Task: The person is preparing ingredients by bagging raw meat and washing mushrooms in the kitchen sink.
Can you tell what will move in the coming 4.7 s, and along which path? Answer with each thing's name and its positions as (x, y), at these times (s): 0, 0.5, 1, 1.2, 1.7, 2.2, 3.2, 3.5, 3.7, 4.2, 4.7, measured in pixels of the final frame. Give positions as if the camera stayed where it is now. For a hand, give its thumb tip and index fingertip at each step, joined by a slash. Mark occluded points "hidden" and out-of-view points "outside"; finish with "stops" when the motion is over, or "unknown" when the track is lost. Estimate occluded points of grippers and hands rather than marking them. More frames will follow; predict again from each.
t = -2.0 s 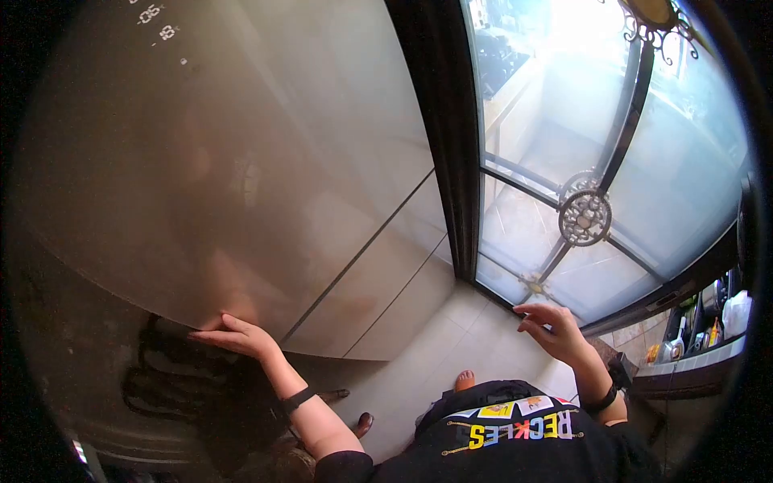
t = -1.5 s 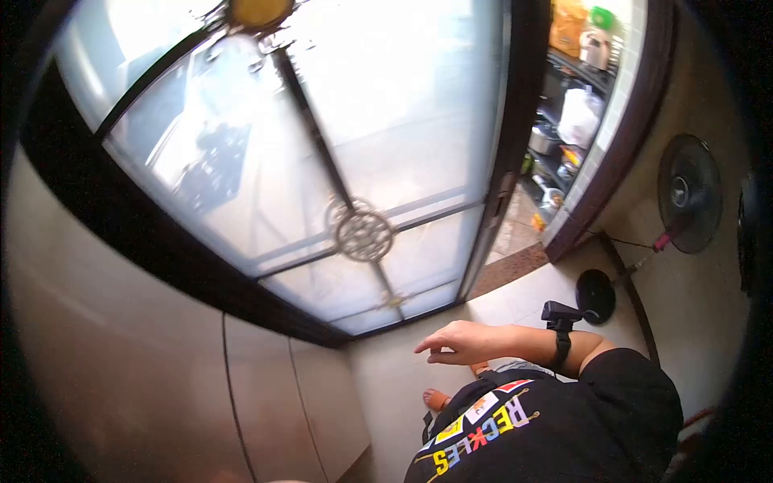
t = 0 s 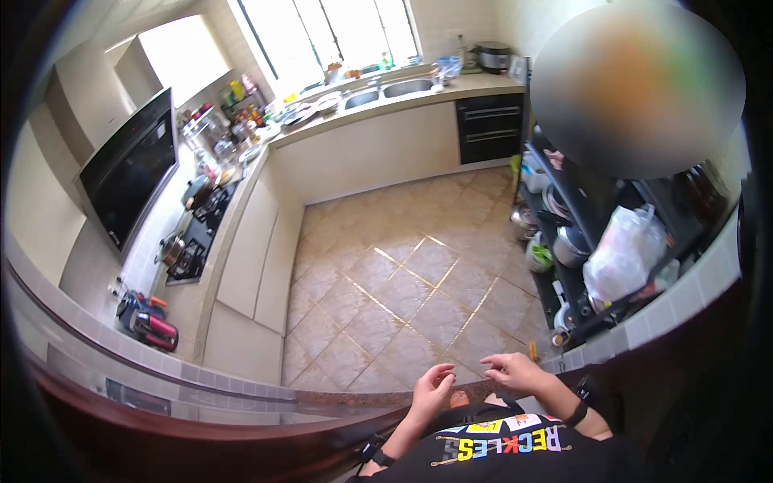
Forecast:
left hand: (454, 375)/(455, 365) (407, 248)/(403, 245) (371, 167)/(369, 167) (337, 146)/(336, 146) (309, 122)/(308, 123) (274, 105)/(273, 105) (244, 103)/(244, 104) (247, 96)/(247, 97) stops
right hand: (488, 371)/(484, 359) (434, 219)/(426, 219) (397, 155)/(393, 160) (359, 133)/(357, 137) (330, 109)/(330, 111) (294, 86)/(293, 87) (254, 95)/(256, 95) (256, 93)/(256, 93) (256, 90)/(256, 91) (251, 93)/(251, 93) (251, 100)/(251, 100)

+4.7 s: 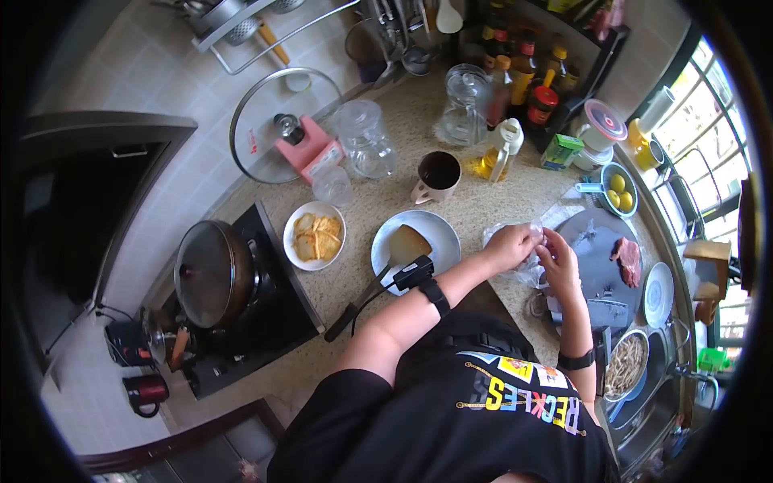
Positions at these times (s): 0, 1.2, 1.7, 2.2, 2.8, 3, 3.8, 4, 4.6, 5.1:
clear plastic bag of meat: (517, 257) (499, 255) (500, 247) (499, 241) (486, 231) (484, 229) (502, 246) (499, 246) (490, 248) (493, 250)
left hand: (538, 235)/(536, 236) (543, 225)/(544, 223) (538, 224)/(537, 220) (508, 218)/(501, 220) (551, 227)/(550, 220) (548, 231)/(542, 229) (538, 217)/(544, 224) (536, 229)/(542, 228) (532, 226)/(538, 223) (532, 226)/(531, 225)
right hand: (538, 246)/(541, 232) (548, 235)/(540, 221) (558, 227)/(557, 222) (576, 233)/(578, 233) (559, 226)/(559, 223) (557, 226)/(556, 214) (559, 245)/(561, 243) (545, 265)/(545, 264) (541, 233)/(535, 222) (538, 232)/(536, 231)

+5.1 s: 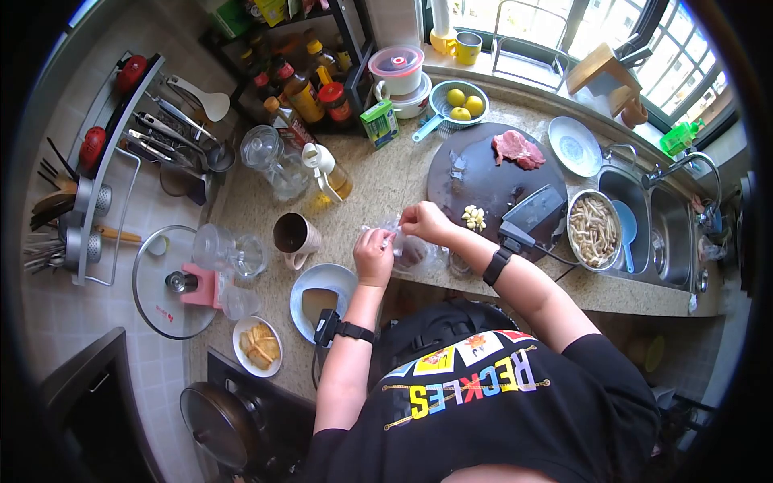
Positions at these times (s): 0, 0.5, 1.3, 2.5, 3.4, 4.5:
clear plastic bag of meat: (408, 248) (403, 244) (398, 253) (372, 261) (382, 242) (414, 248)
left hand: (391, 233)/(387, 234) (372, 246)/(351, 224) (379, 240)/(367, 207) (377, 256)/(381, 251) (364, 238)/(351, 243) (392, 240)/(392, 227)
right hand: (404, 230)/(403, 228) (426, 234)/(434, 212) (415, 216)/(414, 212) (389, 230)/(379, 216) (394, 208)/(397, 204) (423, 199)/(429, 194)

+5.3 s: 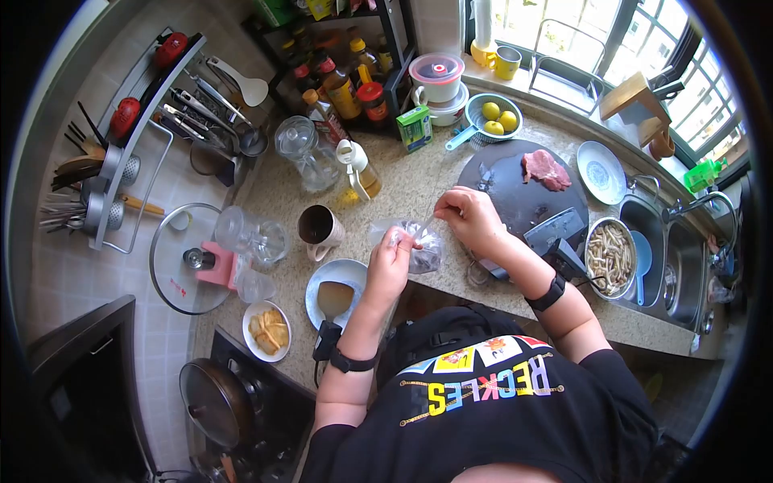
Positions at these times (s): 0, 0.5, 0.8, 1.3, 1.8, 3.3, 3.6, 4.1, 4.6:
clear plastic bag of meat: (418, 248) (423, 257) (431, 264) (430, 271) (423, 270) (443, 213) (435, 86) (427, 52) (428, 51)
left hand: (410, 231)/(412, 242) (403, 237)/(405, 239) (415, 261)/(418, 258) (420, 255)/(422, 251) (413, 246)/(411, 242) (418, 271)/(417, 249) (407, 263)/(410, 251) (382, 246)/(385, 237) (431, 240)/(436, 233)
right hand: (440, 213)/(443, 209) (442, 264)/(443, 261) (451, 260)/(446, 249) (431, 249)/(422, 240) (425, 244)/(419, 244) (457, 182)/(457, 185) (449, 44)/(450, 49) (431, 37)/(438, 22) (437, 160)/(438, 138)

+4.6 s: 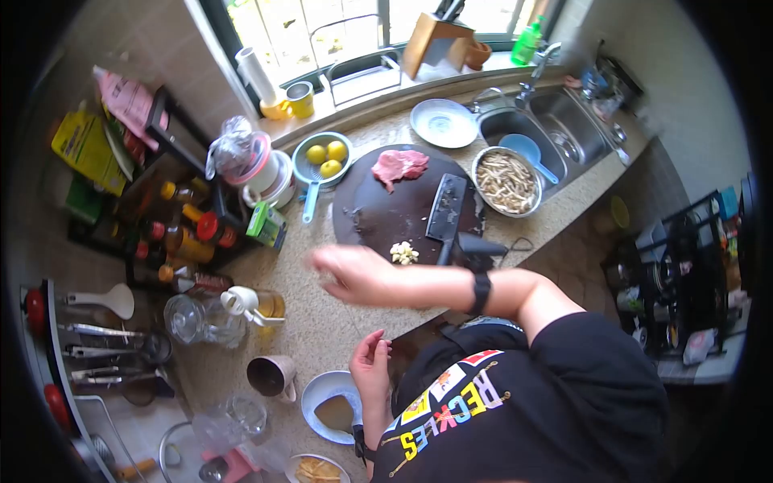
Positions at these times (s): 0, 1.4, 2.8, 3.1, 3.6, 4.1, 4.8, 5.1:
blue plastic water scoop: (522, 152) (548, 140) (591, 119) (597, 107) (600, 119) (640, 115) (636, 116) (633, 118)
left hand: (384, 339)/(381, 328) (591, 188)/(588, 184) (601, 157)/(596, 155) unknown
right hand: (330, 282)/(313, 264) (588, 168)/(584, 162) (621, 131)/(620, 127) (628, 122)/(625, 117) (626, 124)/(626, 127) (651, 119)/(649, 121) (649, 117)/(651, 116) (639, 108)/(637, 104)

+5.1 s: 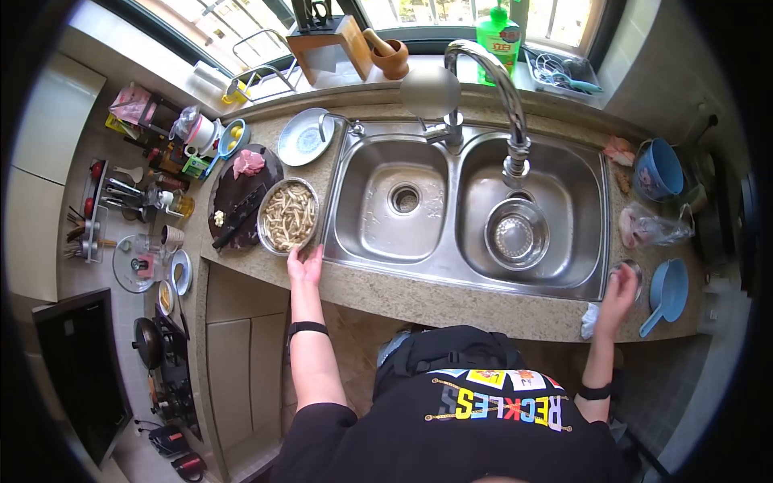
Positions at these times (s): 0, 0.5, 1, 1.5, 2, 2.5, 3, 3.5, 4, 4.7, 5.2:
steel bowl of mushrooms: (289, 216) (288, 218) (290, 218) (298, 218) (379, 215) (461, 224) (501, 213) (500, 198) (498, 201) (462, 204) (435, 218)
empty steel bowl: (516, 233) (516, 233) (516, 233) (516, 233) (516, 233) (516, 233) hidden hidden hidden (520, 221) (524, 203)
chrome faucet lever: (429, 130) (429, 130) (413, 124) stops
left hand: (293, 242)/(305, 239) (287, 237)/(290, 230) (280, 236)/(282, 228) (281, 239)/(284, 230) (349, 239)/(352, 228) (442, 243)/(450, 230) (489, 224)/(496, 214) (488, 208)/(496, 199) (484, 210)/(492, 203) (453, 219)/(460, 207) (419, 234)/(427, 222)
right hand: (617, 272)/(622, 262) (376, 178)/(395, 140) (366, 132)/(387, 102) (389, 207)/(394, 198) (483, 239)/(484, 228) (529, 220)/(530, 206) (503, 217)/(514, 189) (500, 199)/(518, 169) (517, 186)/(519, 169) (540, 218)/(548, 212) (492, 206)/(491, 193)

